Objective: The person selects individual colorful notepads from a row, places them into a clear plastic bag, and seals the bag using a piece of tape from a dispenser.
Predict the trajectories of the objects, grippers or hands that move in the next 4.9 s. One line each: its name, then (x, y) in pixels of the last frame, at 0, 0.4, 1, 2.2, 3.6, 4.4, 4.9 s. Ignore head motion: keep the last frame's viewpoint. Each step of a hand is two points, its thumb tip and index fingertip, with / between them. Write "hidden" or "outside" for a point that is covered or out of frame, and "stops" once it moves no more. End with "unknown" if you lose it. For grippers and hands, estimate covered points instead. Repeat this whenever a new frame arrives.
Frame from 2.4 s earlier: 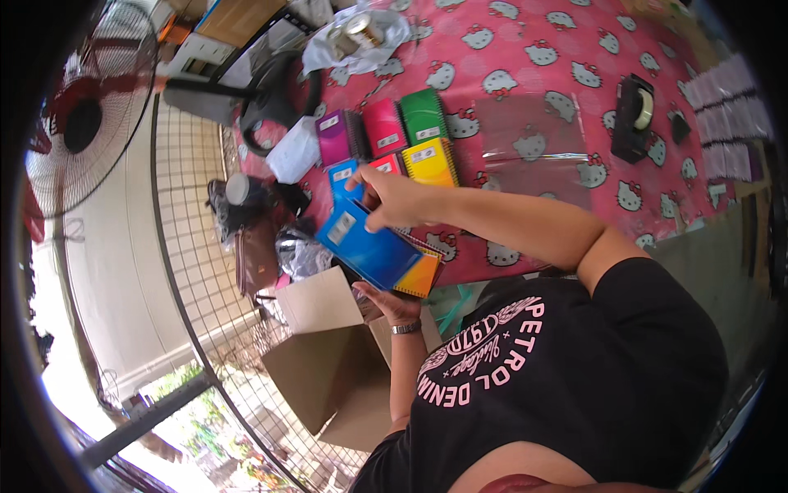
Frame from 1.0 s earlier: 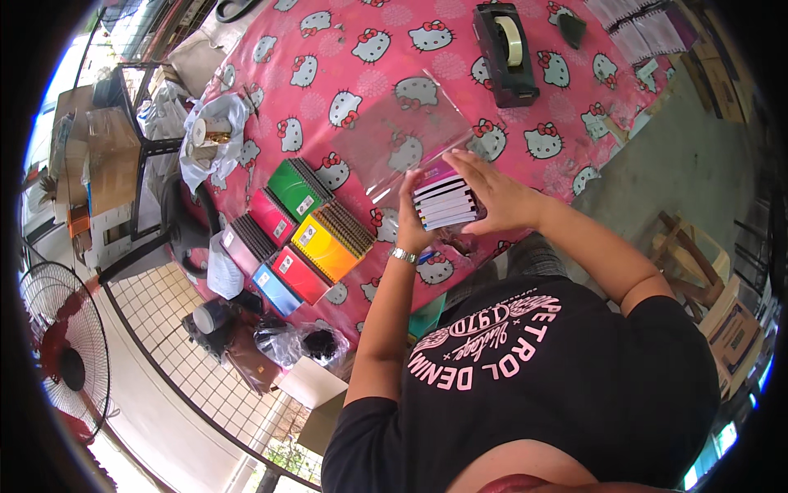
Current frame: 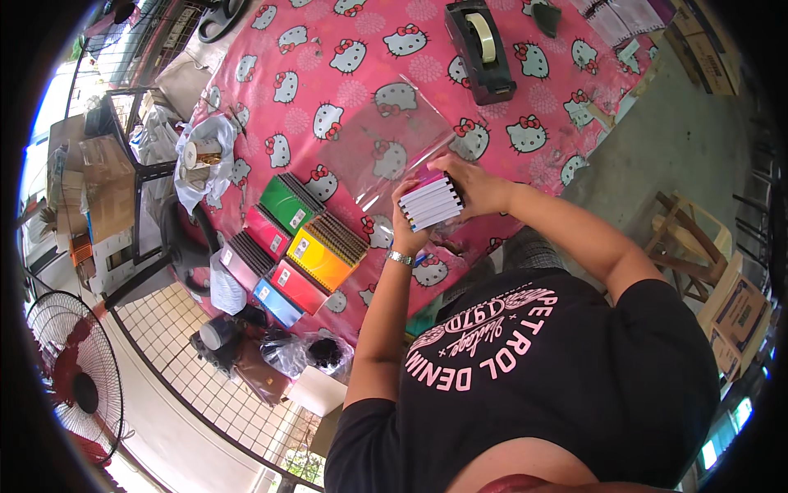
stack of spiral notepads with blue top cover: (431, 201) (429, 187) (404, 158) (400, 161) (404, 160) stops
clear plastic wrapper: (409, 166) (409, 166) (412, 175) (410, 172) (414, 168) (406, 157) (401, 133)
left hand: (444, 213)/(415, 179) (427, 209)/(412, 175) (385, 165)/(375, 148) (373, 173)/(374, 170) (410, 203)/(390, 187) (447, 200)/(422, 169) (396, 162)/(381, 140)
right hand: (448, 213)/(434, 166) (430, 208)/(430, 163) (437, 141)/(441, 147) (424, 144)/(431, 135) (446, 136)/(435, 127) (373, 118)/(374, 116) (403, 155)/(400, 152)

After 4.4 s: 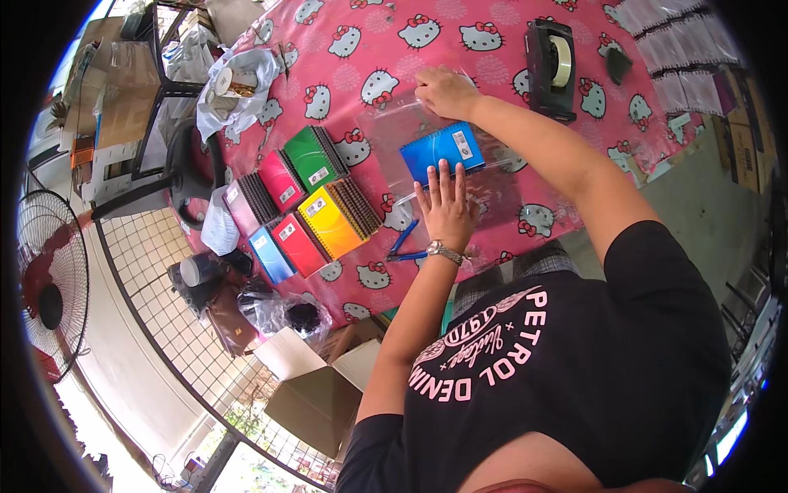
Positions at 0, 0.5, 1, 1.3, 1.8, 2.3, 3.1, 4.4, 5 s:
stack of spiral notepads with blue top cover: (442, 152) (448, 148) (436, 155) (445, 149) (454, 144) (442, 143) (440, 154) (466, 174) (465, 173)
clear plastic wrapper: (443, 148) (448, 123) (435, 139) (439, 131) (445, 135) (440, 139) (437, 150) (460, 164) (460, 166)
left hand: (472, 201)/(459, 164) (437, 150)/(431, 124) (406, 143)/(409, 130) (431, 169)/(430, 147) (433, 155)/(430, 151) (438, 155)/(431, 141) (439, 178)/(437, 150) (385, 148)/(430, 160) (470, 204)/(455, 169)
right hand: (425, 100)/(426, 98) (448, 145)/(446, 142) (446, 149)/(443, 142) (445, 148)/(444, 143) (435, 208)/(444, 176) (562, 100)/(564, 102) (438, 153)/(445, 149) (509, 173)/(485, 175) (470, 230)/(465, 185)

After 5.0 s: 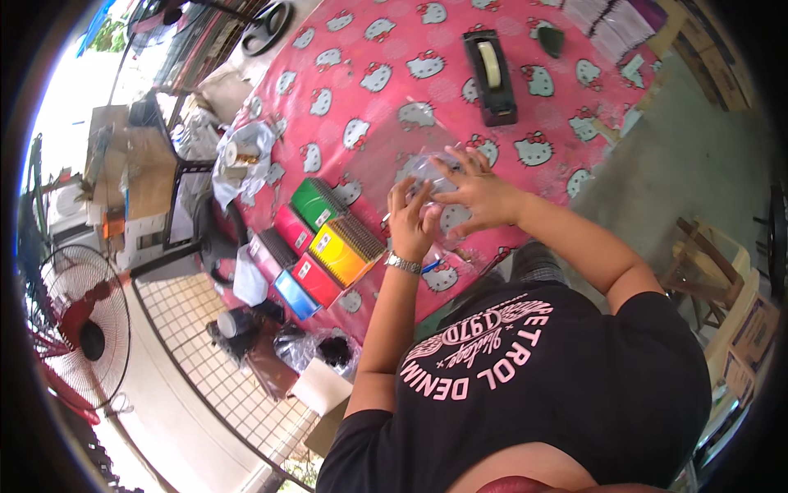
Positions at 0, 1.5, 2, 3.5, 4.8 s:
stack of spiral notepads with blue top cover: (433, 182) (440, 186) (441, 170) (439, 179) (433, 200)
clear plastic wrapper: (433, 180) (440, 184) (442, 166) (439, 176) (431, 195)
left hand: (442, 206)/(427, 182) (434, 208)/(438, 198) (426, 199)/(429, 188) (429, 190)/(408, 165) (396, 203)/(396, 187)
right hand: (450, 230)/(437, 193) (426, 161)/(424, 132) (437, 207)/(420, 168) (433, 174)/(444, 158) (454, 179)/(441, 167)

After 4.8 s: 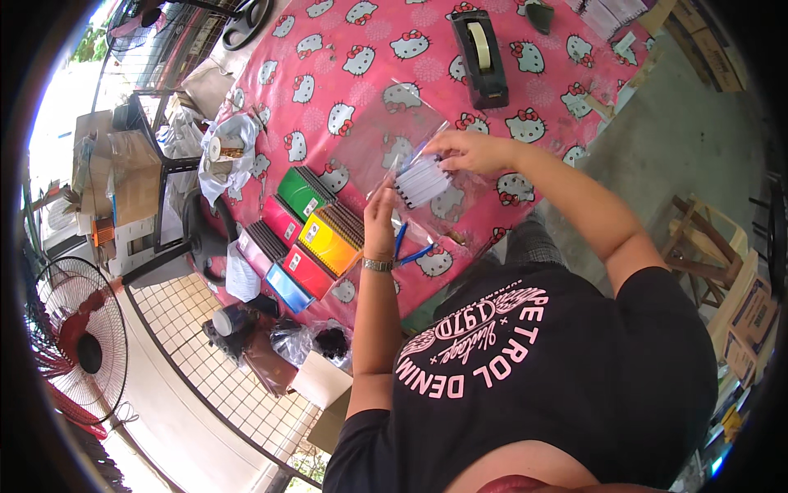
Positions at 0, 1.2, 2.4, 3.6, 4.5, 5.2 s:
stack of spiral notepads with blue top cover: (422, 181) (422, 169) (416, 181) (422, 167) outside outside
clear plastic wrapper: (420, 176) (422, 166) (416, 181) (422, 167) outside outside
left hand: (384, 186)/(383, 170) (460, 199)/(430, 171) (426, 195)/(410, 173) (415, 180)/(401, 163) (381, 161)/(370, 143) (253, 289)/(252, 286)
right hand: (443, 158)/(429, 146) (492, 83)/(494, 86) (436, 195)/(407, 173) (417, 144)/(425, 139) outside (406, 78)/(405, 63)

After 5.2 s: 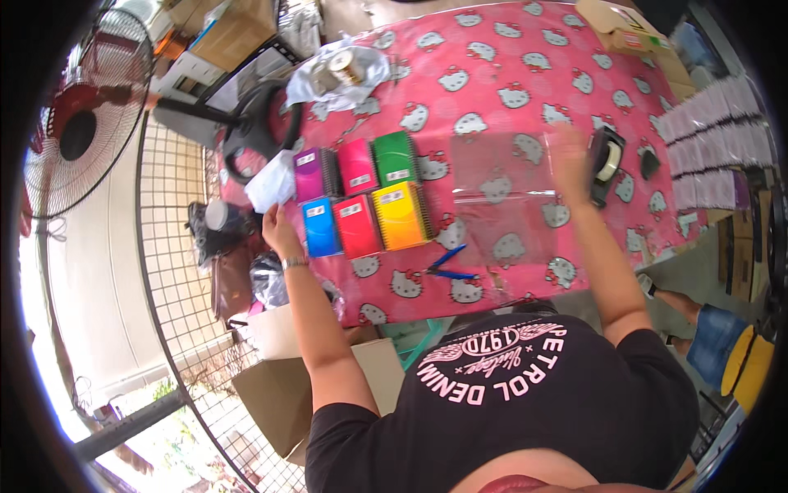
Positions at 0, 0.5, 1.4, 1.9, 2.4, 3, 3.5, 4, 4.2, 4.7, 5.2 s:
purple notepad: (310, 174) (313, 173) (263, 197) hidden hidden hidden hidden hidden hidden hidden hidden
pink notepad: (357, 166) (358, 166) (289, 192) (373, 259) (394, 267) (366, 267) (344, 267) hidden hidden hidden hidden
green notepad: (394, 159) (394, 159) (394, 159) (363, 199) (369, 282) (360, 288) (332, 293) hidden hidden hidden hidden
yellow notepad: (399, 216) (399, 216) (399, 216) (399, 216) (404, 212) (379, 237) (368, 301) (371, 289) (379, 294) hidden hidden
red notepad: (357, 227) (357, 227) (357, 227) (357, 227) (357, 227) (357, 227) (356, 226) (348, 311) (356, 314) (422, 229) hidden
blue notepad: (320, 227) (320, 227) (320, 227) (320, 227) (320, 227) (320, 227) (320, 227) (321, 228) (308, 235) (462, 253) (501, 253)
left hand: (279, 207)/(278, 204) (311, 187)/(296, 182) (286, 198)/(287, 190) (346, 260)/(363, 246) (373, 284)/(364, 272) (334, 302)/(348, 281) (346, 316)/(350, 296) (339, 320)/(344, 301) (346, 319)/(353, 300) (454, 257)/(455, 234) (501, 264)/(496, 222)
right hand: (560, 143)/(565, 132) (366, 160)/(379, 147) (303, 181)/(306, 155) (377, 180)/(369, 174) (415, 209)/(426, 191) (380, 233)/(377, 207) (361, 218)/(363, 194) (324, 219)/(336, 196) (309, 220)/(312, 197) (475, 258)/(480, 208) (507, 259)/(524, 223)

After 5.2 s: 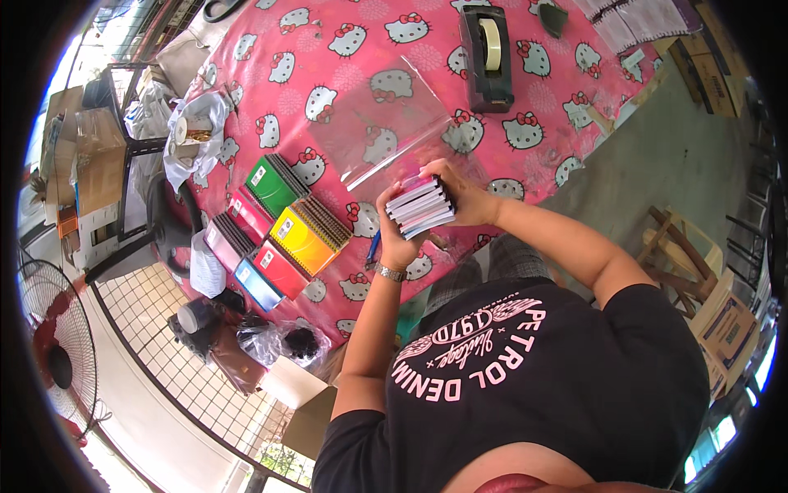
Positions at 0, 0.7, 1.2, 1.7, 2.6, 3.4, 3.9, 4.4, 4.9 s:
clear plastic wrapper: (394, 145) (394, 145) (394, 145) (394, 145) (400, 175) (402, 157) (383, 130) (395, 141) (388, 135)
blue notepad: (422, 214) (415, 217) (382, 147) (390, 143) (389, 144) (389, 144) (376, 154) (393, 142) (393, 142)
left hand: (431, 223)/(398, 185) (424, 219)/(407, 186) (369, 144)/(344, 142) (372, 140)/(347, 139) (381, 238)/(370, 235) (372, 181)/(351, 167) (435, 184)/(407, 154) (436, 181)/(411, 149) (406, 168)/(401, 146)
right hand: (433, 215)/(426, 171) (426, 229)/(412, 179) (390, 126)/(410, 138) (414, 131)/(430, 140) (407, 219)/(409, 212) (435, 125)/(428, 113) (379, 142)/(373, 128) (430, 72)/(417, 67) (374, 104)/(372, 105)

